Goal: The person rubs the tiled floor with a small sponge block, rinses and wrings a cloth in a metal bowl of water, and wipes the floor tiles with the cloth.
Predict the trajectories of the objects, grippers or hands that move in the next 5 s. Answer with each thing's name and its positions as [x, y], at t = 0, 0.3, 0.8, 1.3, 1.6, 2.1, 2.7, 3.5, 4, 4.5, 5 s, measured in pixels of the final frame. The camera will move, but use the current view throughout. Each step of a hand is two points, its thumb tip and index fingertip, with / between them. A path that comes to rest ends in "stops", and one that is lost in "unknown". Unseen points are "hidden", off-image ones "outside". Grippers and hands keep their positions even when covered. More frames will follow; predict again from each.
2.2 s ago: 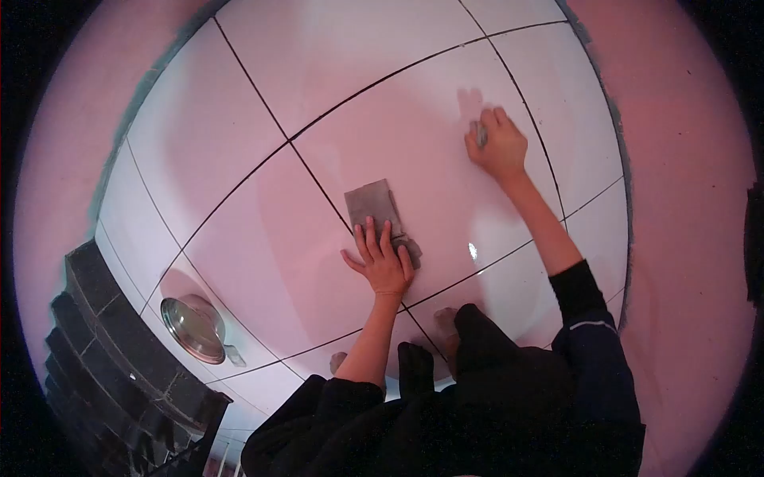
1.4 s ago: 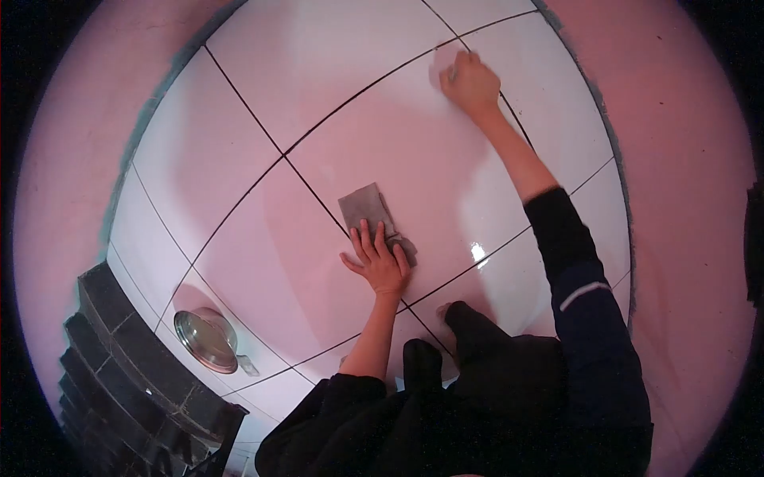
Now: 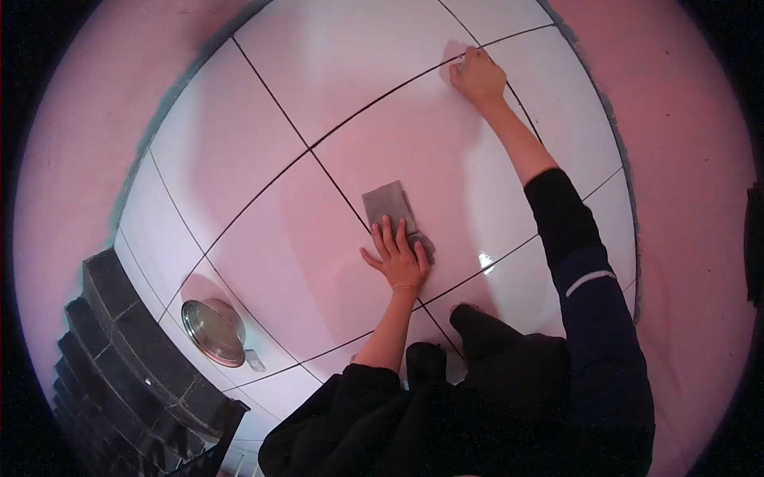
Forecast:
small white sponge block wrapped in green cloth: [461, 66] [462, 103] [503, 91] [473, 115] [474, 117] [452, 122] [430, 95] [436, 120] [419, 84] [430, 127] [434, 144]
right hand: [457, 67]/[468, 51] [456, 97]/[464, 86] [513, 61]/[486, 63] [478, 75]/[455, 92] [478, 80]/[463, 97] [440, 125]/[454, 104] [423, 99]/[441, 89] [427, 119]/[443, 107] [413, 88]/[429, 80] [423, 125]/[441, 116] [425, 136]/[440, 127]

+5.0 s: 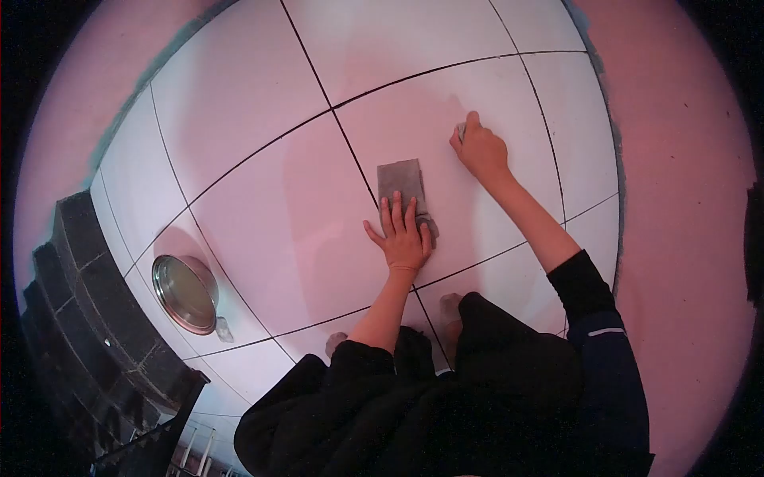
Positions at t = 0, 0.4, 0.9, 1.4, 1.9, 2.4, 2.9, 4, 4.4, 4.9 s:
small white sponge block wrapped in green cloth: [461, 131] [460, 81] [459, 159] [451, 148] [438, 142] [429, 120] [427, 87] [508, 85] [508, 79] [499, 74]
right hand: [454, 122]/[471, 117] [453, 79]/[471, 78] [456, 172]/[463, 140] [445, 160]/[447, 129] [442, 151]/[434, 124] [435, 124]/[433, 104] [432, 95]/[433, 77] [515, 59]/[495, 66] [515, 58]/[489, 66] [489, 55]/[501, 64]

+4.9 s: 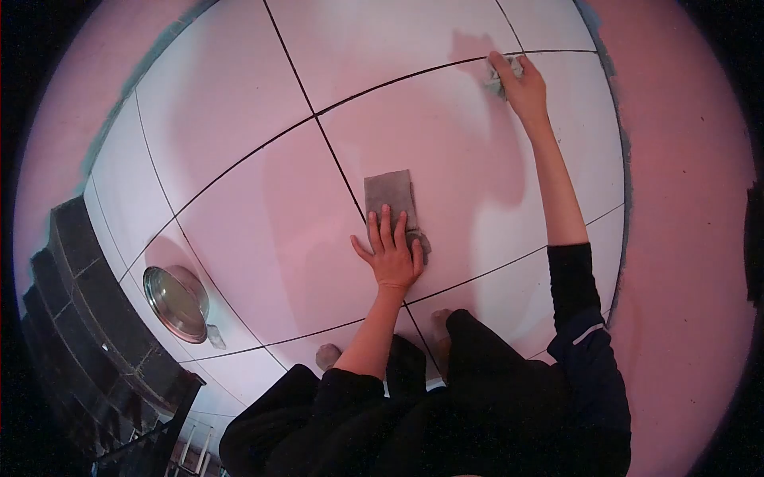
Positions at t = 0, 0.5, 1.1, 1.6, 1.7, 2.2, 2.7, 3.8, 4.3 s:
small white sponge block wrapped in green cloth: [500, 76] [453, 68] [478, 63] [487, 64] [481, 60] [487, 57] [504, 58] [525, 55] [507, 55]
right hand: [489, 54]/[503, 64] [441, 64]/[464, 54] [463, 59]/[490, 43] [464, 61]/[487, 46] [466, 58]/[491, 42] [470, 52]/[496, 37] [483, 55]/[509, 41] [510, 53]/[536, 45] [500, 56]/[525, 42]

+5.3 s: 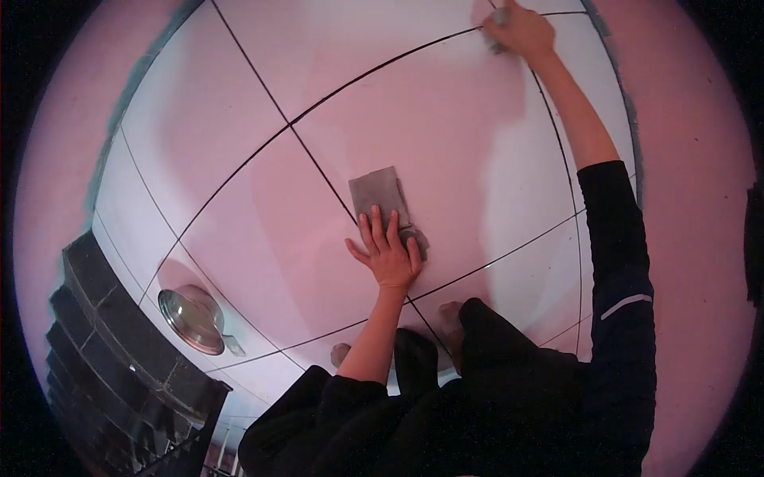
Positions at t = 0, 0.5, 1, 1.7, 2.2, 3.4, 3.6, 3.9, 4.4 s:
small white sponge block wrapped in green cloth: [498, 20] [483, 24] [479, 23] [508, 24] [506, 25] [499, 95] [496, 59] [498, 87] [496, 45]
right hand: [485, 23]/[508, 4] [477, 26]/[497, 5] [471, 29]/[497, 6] [497, 19]/[527, 9] [491, 22]/[518, 18] [484, 89]/[508, 73] [485, 53]/[513, 49] [490, 79]/[514, 71] [491, 32]/[513, 30]

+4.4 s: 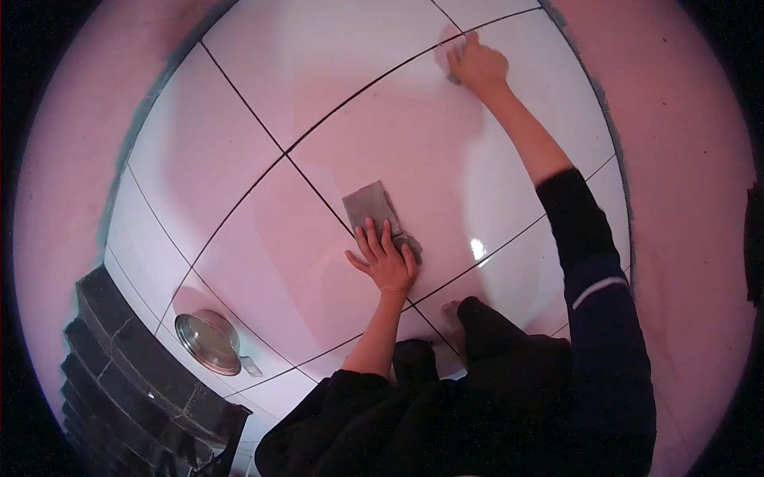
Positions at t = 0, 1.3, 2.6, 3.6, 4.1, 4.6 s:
small white sponge block wrapped in green cloth: [457, 57] [473, 77] [490, 161] [467, 100] [467, 146] [499, 156]
right hand: [451, 46]/[471, 40] [469, 69]/[486, 63] [484, 141]/[493, 145] [466, 93]/[469, 91] [465, 134]/[467, 134] [487, 116]/[499, 134]

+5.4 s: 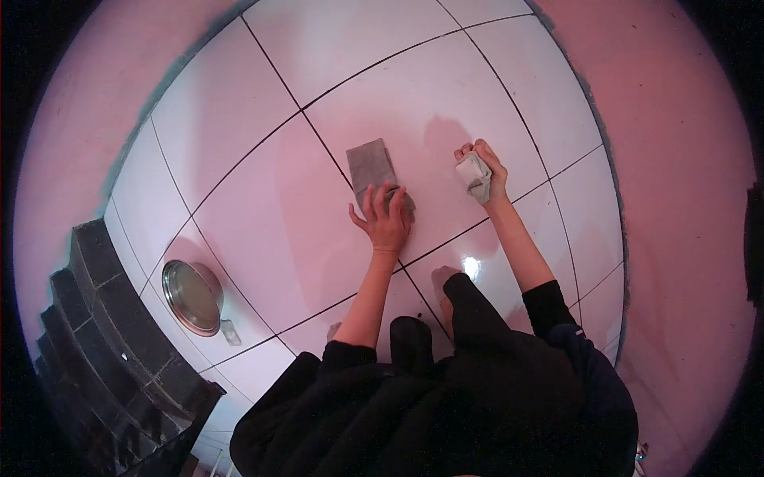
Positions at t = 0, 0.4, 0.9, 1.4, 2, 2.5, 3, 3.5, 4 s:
small white sponge block wrapped in green cloth: [474, 175] [464, 174] [462, 173] [457, 178] [457, 169] [478, 154] [454, 115] [453, 126] [443, 122]
left hand: [401, 201]/[395, 184] [464, 195]/[454, 179] [456, 211]/[457, 206] [448, 188]/[444, 177] [458, 195]/[461, 184] [448, 215]/[446, 194] [394, 210]/[376, 189] unknown
right hand: [481, 143]/[479, 150] [472, 146]/[471, 154] [480, 140]/[464, 141] [466, 152]/[457, 151] [480, 148]/[460, 152] [462, 136]/[467, 146] [449, 102]/[454, 104] [448, 117]/[451, 116] [435, 107]/[439, 106]

